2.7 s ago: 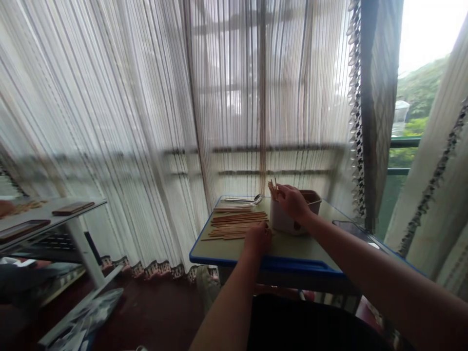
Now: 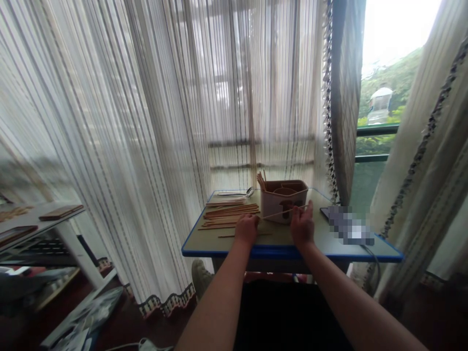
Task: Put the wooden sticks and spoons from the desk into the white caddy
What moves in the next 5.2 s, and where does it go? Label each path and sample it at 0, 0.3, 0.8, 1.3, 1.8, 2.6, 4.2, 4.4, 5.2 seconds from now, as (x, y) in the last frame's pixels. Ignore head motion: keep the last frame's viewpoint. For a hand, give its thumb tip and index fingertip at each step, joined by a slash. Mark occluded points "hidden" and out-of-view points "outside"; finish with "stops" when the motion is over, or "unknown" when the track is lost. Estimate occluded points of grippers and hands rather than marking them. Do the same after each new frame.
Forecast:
wooden stick: (282, 214) (282, 215) (288, 170) (279, 179) (273, 186) hidden hidden hidden hidden
wooden stick: (245, 235) (245, 235) (245, 235) (245, 235) (245, 235) (245, 235) (283, 219) (283, 220) (287, 190)
right hand: (296, 208)/(307, 201) (302, 208)/(302, 206) (311, 162)/(310, 159) (287, 167)/(287, 162) (273, 178)/(273, 178) (270, 203)/(265, 197) (309, 214)/(308, 211) (305, 212)/(302, 207) (303, 176)/(304, 169)

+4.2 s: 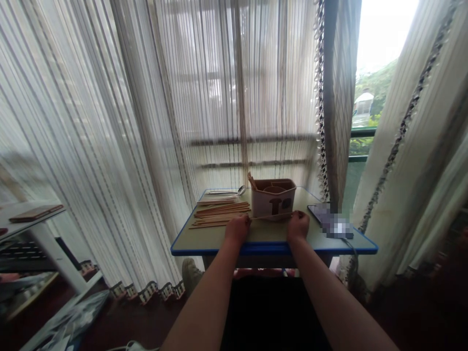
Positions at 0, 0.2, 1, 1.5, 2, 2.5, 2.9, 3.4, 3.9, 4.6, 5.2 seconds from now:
wooden stick: (272, 216) (273, 217) (275, 188) (266, 181) (254, 182) hidden hidden hidden hidden hidden hidden
wooden stick: hidden hidden (210, 228) (210, 228) (210, 228) (210, 228) (210, 228) (218, 227) (223, 226) (228, 225) (263, 213)
left hand: (251, 220)/(249, 222) (251, 221)/(249, 222) (253, 222)/(246, 214) (253, 224)/(247, 221) (252, 225)/(247, 221) (233, 221)/(234, 213) (226, 218)/(227, 212) (229, 213)/(232, 212) (235, 215)/(238, 215) (237, 216)/(240, 216) (248, 224)/(249, 222)
right hand: (297, 211)/(296, 208) (293, 209)/(290, 204) (291, 175)/(292, 167) (271, 174)/(270, 168) (261, 180)/(255, 168) (253, 217)/(250, 210) (246, 225)/(245, 224) (250, 224)/(247, 224) (247, 225)/(245, 224) (252, 220)/(251, 222) (281, 207)/(279, 207)

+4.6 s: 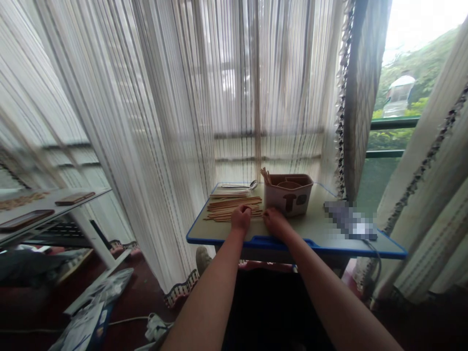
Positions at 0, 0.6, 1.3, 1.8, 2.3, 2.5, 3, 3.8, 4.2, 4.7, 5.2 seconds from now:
wooden stick: (241, 218) (278, 208) (288, 170) (269, 175) hidden hidden hidden hidden hidden hidden hidden
wooden stick: hidden hidden hidden hidden hidden hidden hidden (243, 219) (243, 219) (265, 212) (277, 208)
left hand: (249, 210)/(252, 211) (260, 218)/(261, 217) (264, 217)/(262, 218) (262, 219)/(261, 215) (261, 218)/(261, 216) (260, 217)/(259, 214) (250, 216)/(251, 215) (254, 216)/(254, 215) (256, 216)/(255, 218) (257, 217)/(254, 215) (258, 215)/(258, 216)
right hand: (264, 215)/(263, 217) (296, 203)/(293, 203) (316, 157)/(324, 147) (276, 166)/(274, 163) unknown

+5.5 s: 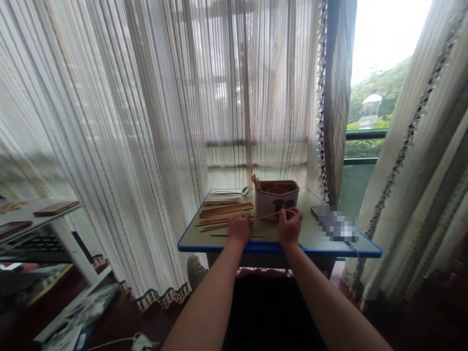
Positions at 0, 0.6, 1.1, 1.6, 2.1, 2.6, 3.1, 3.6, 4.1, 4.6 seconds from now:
wooden stick: (270, 215) (284, 170) (263, 183) hidden hidden hidden hidden hidden hidden hidden
wooden stick: (238, 236) (238, 236) (238, 236) (238, 236) (238, 236) (238, 236) (238, 236) (256, 217) (270, 214) (275, 206)
bunch of wooden sticks: (257, 183) (257, 183) (257, 183) (257, 183) (266, 175) (258, 178) stops
right hand: (282, 209)/(290, 209) (295, 163)/(302, 158) (269, 189)/(266, 175) (250, 186)/(255, 180) (261, 169)/(262, 172) (247, 179)/(257, 171) (266, 224)/(263, 221) (276, 212)/(274, 213) (285, 209)/(292, 204) (292, 198)/(299, 193)

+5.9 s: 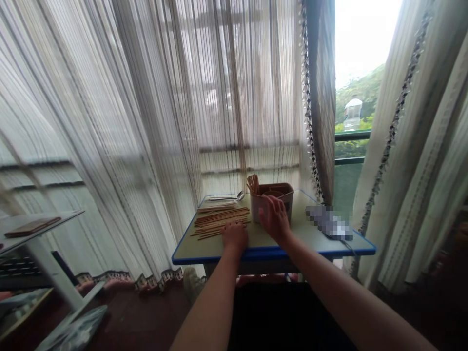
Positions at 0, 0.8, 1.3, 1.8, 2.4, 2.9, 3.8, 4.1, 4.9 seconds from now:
wooden stick: (223, 234) (233, 232) (260, 220) (270, 218) (271, 219) (280, 178) (269, 183) stops
wooden stick: hidden hidden hidden hidden hidden hidden hidden (230, 231) (265, 218)
right hand: (262, 211)/(262, 197) (257, 232)/(256, 229) (279, 213)/(276, 213) (285, 213)/(288, 206) (286, 212)/(290, 208) (303, 172)/(307, 168) (260, 192)/(266, 175) (256, 224)/(251, 218) (288, 211)/(286, 211)

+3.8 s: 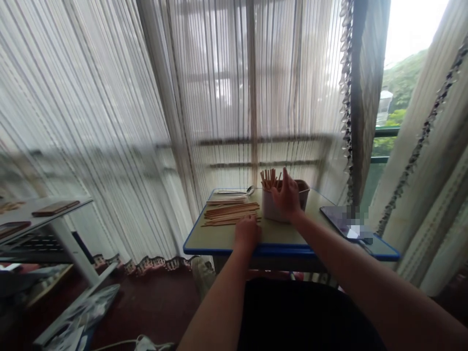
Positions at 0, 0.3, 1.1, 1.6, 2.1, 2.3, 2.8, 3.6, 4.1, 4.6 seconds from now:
wooden stick: hidden (241, 225) (279, 214) (286, 218) (290, 213) (315, 184) (282, 181) hidden hidden hidden
right hand: (275, 188)/(283, 169) (269, 220)/(264, 214) (305, 209)/(301, 209) (315, 211)/(312, 212) (315, 206)/(319, 204) (339, 180)/(347, 176) (284, 173)/(281, 172) (260, 181)/(270, 177) (260, 180)/(263, 181) (264, 183)/(269, 182)

